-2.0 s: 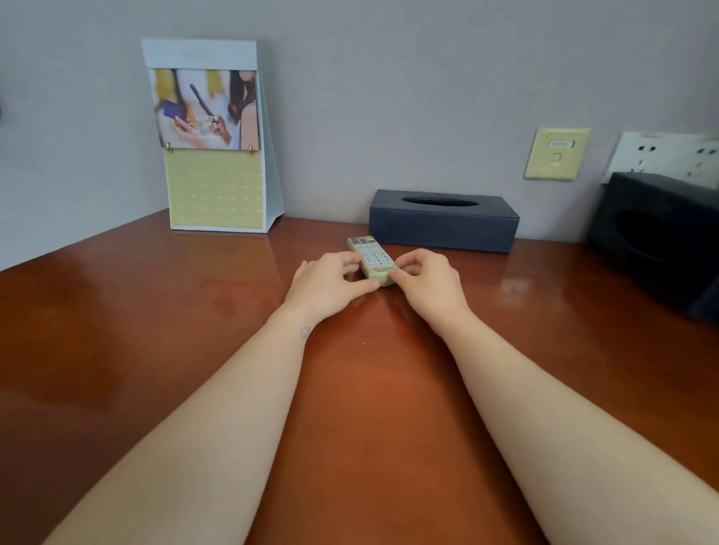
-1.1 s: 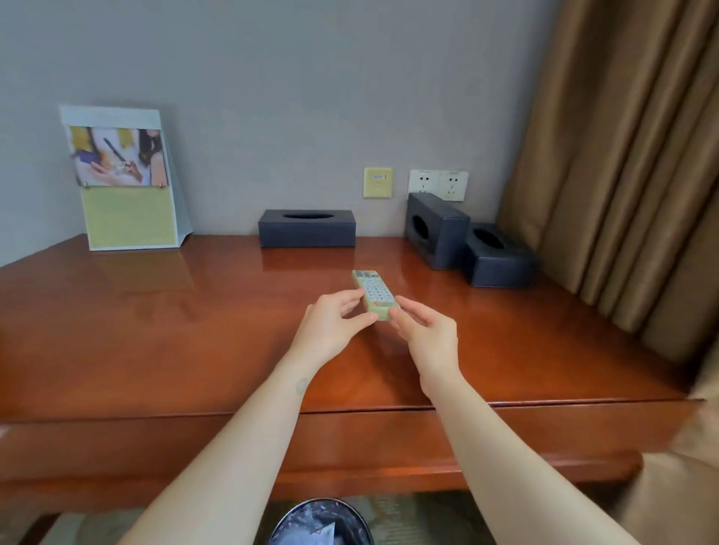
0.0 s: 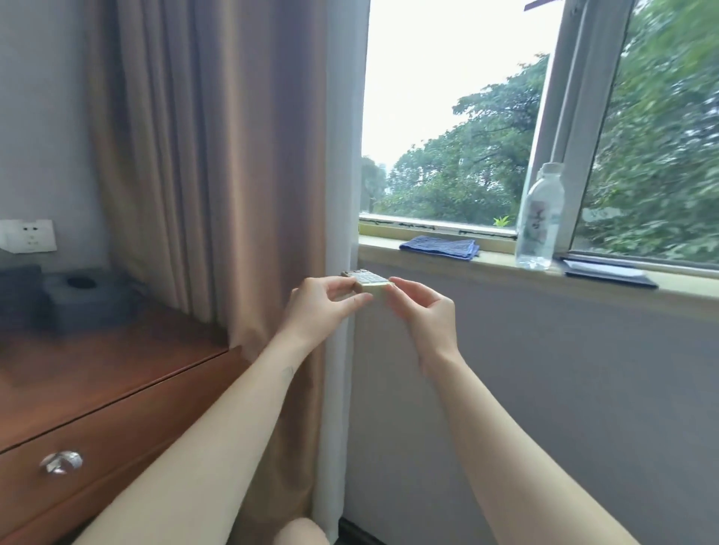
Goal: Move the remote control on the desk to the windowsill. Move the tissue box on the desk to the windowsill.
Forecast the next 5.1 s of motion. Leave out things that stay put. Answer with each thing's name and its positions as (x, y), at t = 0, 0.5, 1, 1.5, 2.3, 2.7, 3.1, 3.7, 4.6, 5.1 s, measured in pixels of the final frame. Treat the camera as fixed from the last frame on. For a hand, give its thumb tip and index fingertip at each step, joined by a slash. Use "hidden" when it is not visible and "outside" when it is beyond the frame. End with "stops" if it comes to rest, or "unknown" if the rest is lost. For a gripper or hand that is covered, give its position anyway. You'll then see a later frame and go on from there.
small cream remote control: (367, 281) (573, 264) (608, 254) (593, 248) (590, 256) stops
left hand: (373, 298)/(363, 284) (573, 278)/(558, 262) (602, 265)/(600, 252) (587, 255)/(581, 257) (576, 264)/(574, 248) (483, 256)/(487, 248) (343, 281)/(346, 264) (83, 326)/(89, 300) outside outside
right hand: (384, 288)/(386, 280) (591, 269)/(594, 265) (623, 255)/(627, 253) (607, 252)/(607, 249) (613, 253)/(607, 246) (526, 252)/(515, 243) (384, 273)/(372, 264) (148, 311)/(127, 303) outside outside

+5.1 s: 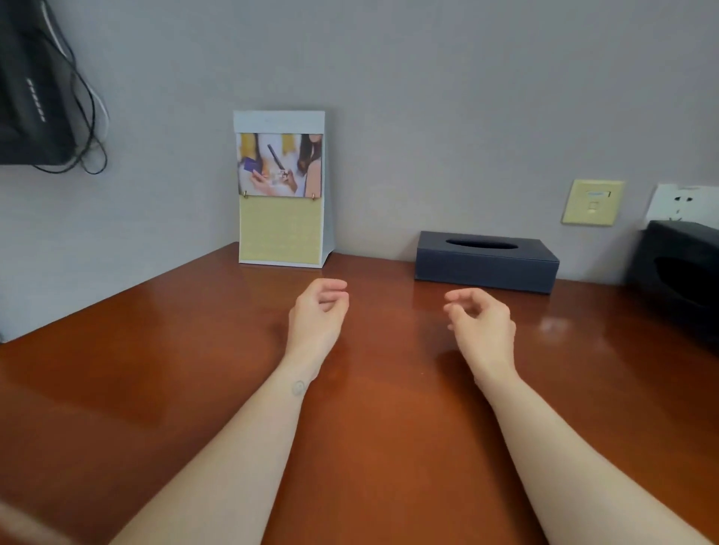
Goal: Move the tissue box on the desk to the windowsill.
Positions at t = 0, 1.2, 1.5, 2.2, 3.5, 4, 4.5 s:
dark navy tissue box: (485, 262) (483, 284) (517, 321) outside hidden hidden hidden
left hand: (343, 297)/(349, 286) (447, 269)/(410, 263) (454, 316)/(427, 301) outside/(581, 519) unknown
right hand: (454, 302)/(444, 294) (553, 273)/(552, 288) (612, 316)/(622, 319) outside unknown

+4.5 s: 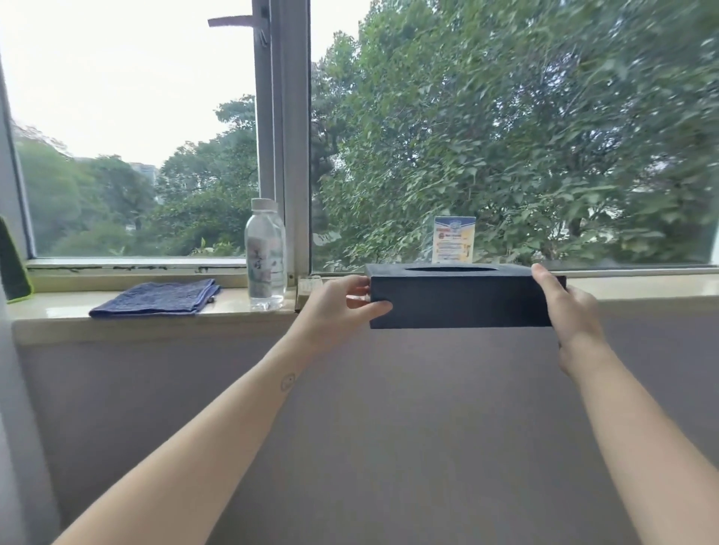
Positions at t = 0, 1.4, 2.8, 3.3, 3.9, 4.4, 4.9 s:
dark navy tissue box: (461, 297) (421, 282) stops
left hand: (385, 307)/(385, 287) (372, 286)/(365, 260) (288, 327)/(288, 296) outside unknown
right hand: (536, 263)/(529, 278) (467, 260)/(473, 270) (330, 315)/(321, 305) (78, 412)/(59, 408) outside unknown

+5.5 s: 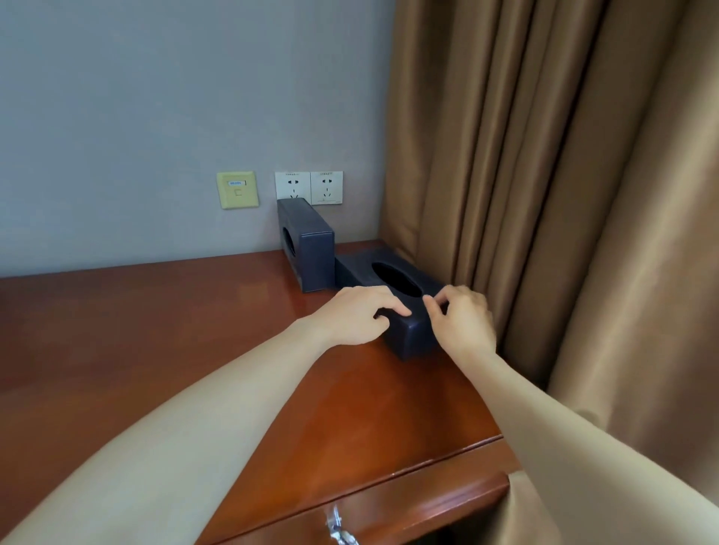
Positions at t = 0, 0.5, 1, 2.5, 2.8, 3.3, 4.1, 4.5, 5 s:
dark navy tissue box: (395, 294) (409, 327) (390, 350) hidden hidden hidden hidden hidden hidden
left hand: (383, 315)/(411, 311) (386, 321)/(405, 311) (344, 309)/(317, 289) unknown
right hand: (429, 295)/(433, 304) (464, 332)/(499, 316) (467, 346)/(484, 319) unknown

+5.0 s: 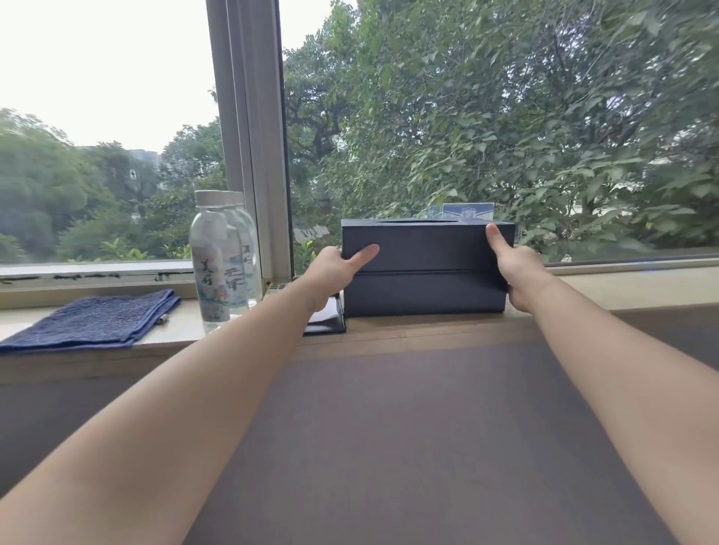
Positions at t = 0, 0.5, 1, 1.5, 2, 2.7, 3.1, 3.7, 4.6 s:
left hand: (376, 243)/(361, 271) (350, 261)/(314, 235) (147, 316)/(141, 287) outside unknown
right hand: (485, 211)/(492, 243) (458, 239)/(489, 216) (258, 306)/(244, 287) outside unknown

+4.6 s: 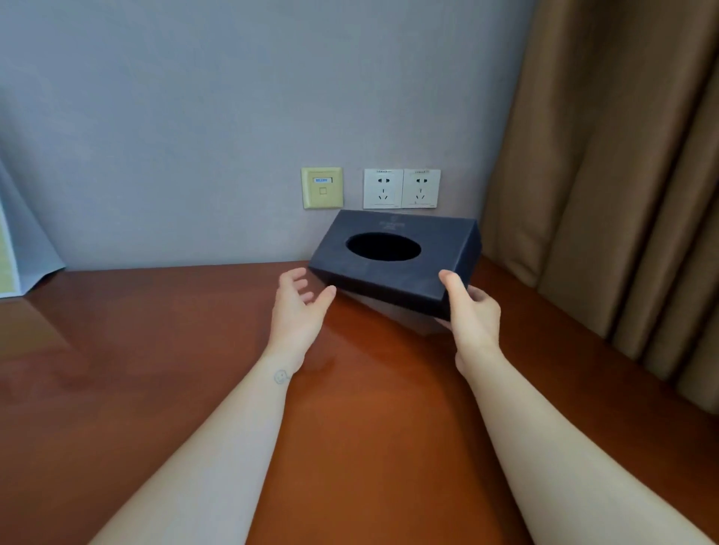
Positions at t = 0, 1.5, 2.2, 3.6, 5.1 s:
dark navy tissue box: (393, 258) outside hidden hidden hidden
left hand: (332, 283)/(304, 264) (558, 459)/(515, 384) unknown
right hand: (442, 272)/(457, 279) outside unknown

